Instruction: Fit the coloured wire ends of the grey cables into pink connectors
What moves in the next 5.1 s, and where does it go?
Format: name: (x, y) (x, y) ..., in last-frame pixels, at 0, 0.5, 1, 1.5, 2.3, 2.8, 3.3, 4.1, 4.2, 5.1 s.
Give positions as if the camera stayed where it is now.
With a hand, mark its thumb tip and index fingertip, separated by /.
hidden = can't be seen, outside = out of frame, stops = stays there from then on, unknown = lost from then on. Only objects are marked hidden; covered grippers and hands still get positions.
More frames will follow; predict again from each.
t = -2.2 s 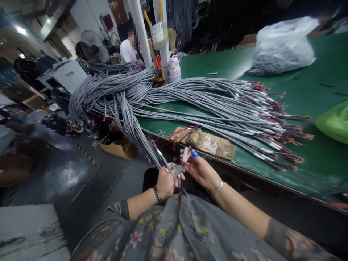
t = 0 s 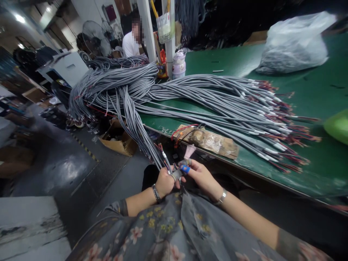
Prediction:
grey cable bunch with coloured wire ends: (171, 173) (170, 172) (171, 169) (175, 164) (173, 166) (175, 166) (172, 169) (175, 165) stops
left hand: (184, 168)/(182, 178) (183, 166)/(182, 178) (186, 166)/(183, 174) (191, 163)/(187, 171) (189, 164)/(186, 172) (189, 163)/(187, 171) (187, 166)/(183, 174) (189, 162)/(186, 169) (190, 162)/(186, 170) (186, 158)/(185, 167)
right hand: (180, 166)/(181, 168) (181, 164)/(183, 168) (192, 151)/(187, 159) (194, 143)/(183, 151) (192, 149)/(187, 154) (191, 147)/(185, 152) (193, 146)/(187, 151) (193, 146)/(187, 155) (192, 146)/(186, 153) (191, 148)/(184, 151)

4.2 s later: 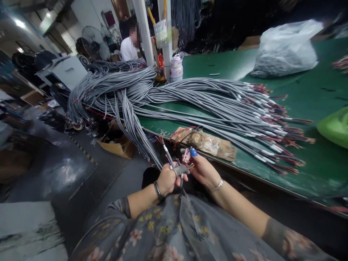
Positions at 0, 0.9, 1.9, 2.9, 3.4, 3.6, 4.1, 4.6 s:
left hand: (188, 164)/(185, 173) (184, 161)/(184, 169) (187, 170)/(184, 178) (188, 174)/(185, 185) (184, 168)/(181, 178) (186, 172)/(182, 179) (186, 172)/(182, 179) (187, 165)/(185, 172)
right hand: (191, 148)/(185, 155) (189, 150)/(182, 154) (184, 167)/(185, 170) (179, 170)/(182, 172) (182, 166)/(185, 171) (178, 170)/(182, 171) (191, 162)/(189, 167) (191, 150)/(184, 156)

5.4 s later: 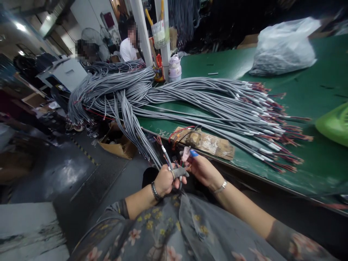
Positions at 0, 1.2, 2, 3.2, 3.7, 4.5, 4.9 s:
grey cable bunch with coloured wire ends: (171, 169) (169, 169) (170, 168) (170, 169) (177, 175) (171, 172) (166, 169)
left hand: (188, 168)/(185, 175) (185, 167)/(183, 175) (184, 164)/(183, 172) (186, 165)/(183, 172) (192, 177)/(185, 184) (186, 168)/(183, 176) (179, 163)/(180, 168)
right hand: (190, 150)/(184, 157) (188, 151)/(184, 155) (188, 150)/(184, 153) (193, 149)/(183, 158) (181, 172)/(183, 173) (183, 169)/(186, 172) (190, 148)/(184, 155)

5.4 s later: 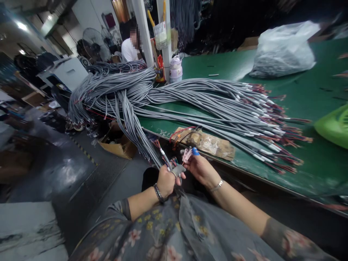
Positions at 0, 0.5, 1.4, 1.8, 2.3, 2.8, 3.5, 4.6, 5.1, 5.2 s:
grey cable bunch with coloured wire ends: (170, 169) (170, 167) (173, 164) (171, 164) (171, 170) (181, 184) (167, 178) (171, 177) stops
left hand: (185, 165)/(183, 171) (185, 168)/(185, 176) (187, 168)/(185, 174) (186, 167)/(184, 173) (186, 176)/(185, 171) unknown
right hand: (190, 146)/(184, 153) (189, 151)/(186, 156) (190, 146)/(185, 154) (190, 146)/(185, 154) (195, 155)/(193, 161) (195, 184)/(193, 181) (188, 179)/(186, 180) (182, 170)/(186, 175) (180, 170)/(181, 170) (180, 170)/(182, 171)

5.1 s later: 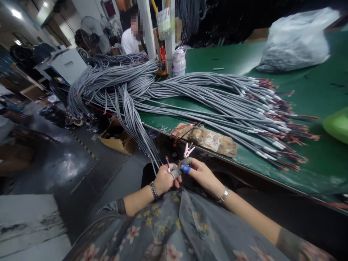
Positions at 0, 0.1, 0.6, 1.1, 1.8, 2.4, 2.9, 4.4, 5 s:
grey cable bunch with coloured wire ends: (171, 173) (171, 173) (170, 173) (171, 174) (170, 174) (170, 174) (170, 174) (170, 174) (173, 165)
left hand: (183, 168)/(180, 178) (184, 170)/(181, 179) (183, 166)/(181, 175) (186, 170)/(180, 181) (184, 169)/(178, 179) (183, 170)/(182, 178) (184, 171)/(178, 178) (184, 170)/(178, 177) (187, 161)/(183, 167)
right hand: (181, 166)/(182, 166) (180, 166)/(182, 167) (181, 164)/(183, 168) (187, 161)/(188, 162) (187, 162)/(187, 162) (185, 168)/(183, 169) (188, 161)/(186, 163) (182, 166)/(185, 168) (193, 145)/(185, 155)

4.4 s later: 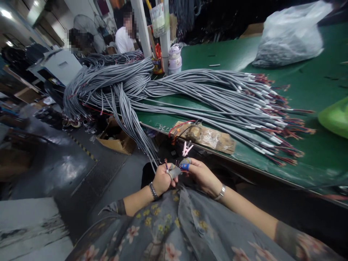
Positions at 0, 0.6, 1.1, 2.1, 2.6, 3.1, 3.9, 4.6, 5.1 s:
grey cable bunch with coloured wire ends: (169, 173) (172, 164) (173, 165) (172, 167) (173, 166) (171, 166) (171, 166) (170, 168) (174, 173)
left hand: (183, 169)/(177, 176) (185, 160)/(182, 166) (187, 161)/(184, 167) (185, 161)/(181, 168) (186, 161)/(182, 168) (184, 160)/(181, 167) (182, 158)/(182, 165) (183, 161)/(180, 169) (189, 170)/(183, 176)
right hand: (181, 164)/(184, 166) (190, 144)/(183, 154) (189, 140)/(181, 148) (189, 143)/(183, 149) (192, 141)/(183, 147) (189, 144)/(183, 150) (189, 145)/(183, 150) (191, 148)/(183, 155) (181, 166)/(183, 167)

